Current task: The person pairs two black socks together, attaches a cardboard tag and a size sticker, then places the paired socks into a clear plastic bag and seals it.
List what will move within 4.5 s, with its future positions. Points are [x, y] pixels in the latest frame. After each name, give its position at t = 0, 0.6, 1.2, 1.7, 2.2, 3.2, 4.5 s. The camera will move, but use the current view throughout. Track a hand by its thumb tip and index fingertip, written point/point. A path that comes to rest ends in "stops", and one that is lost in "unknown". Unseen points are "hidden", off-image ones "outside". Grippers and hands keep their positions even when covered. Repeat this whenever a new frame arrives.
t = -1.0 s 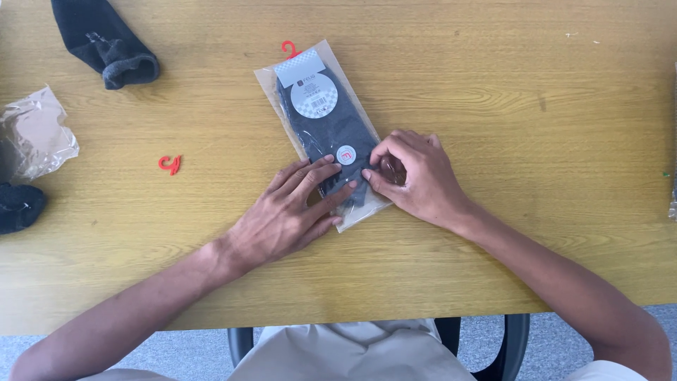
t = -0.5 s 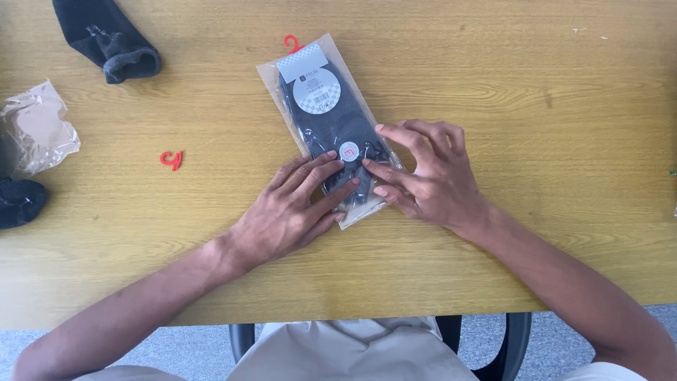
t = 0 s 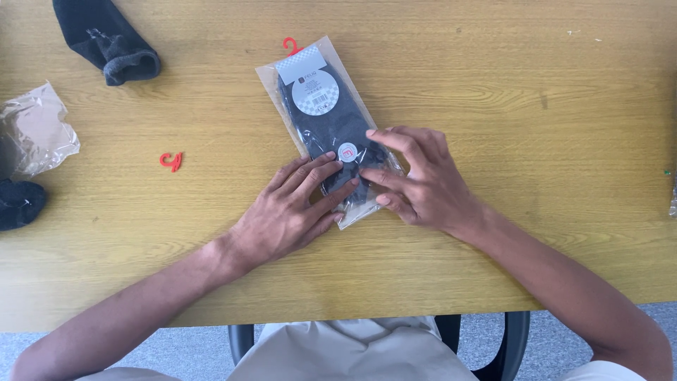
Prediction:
black socks in clear plastic bag: [329, 130] [330, 130] [329, 131] [329, 130] [330, 132] [361, 132] hidden
left hand: [345, 213]/[352, 187] [344, 213]/[355, 188] [345, 214]/[354, 189] [344, 215]/[353, 190] [343, 219]/[359, 179] [347, 278]/[357, 276] [368, 270]/[390, 262]
right hand: [377, 200]/[361, 177] [378, 203]/[359, 178] [377, 203]/[356, 180] [384, 193]/[364, 173] [388, 166]/[376, 137] [339, 204]/[336, 144] unknown

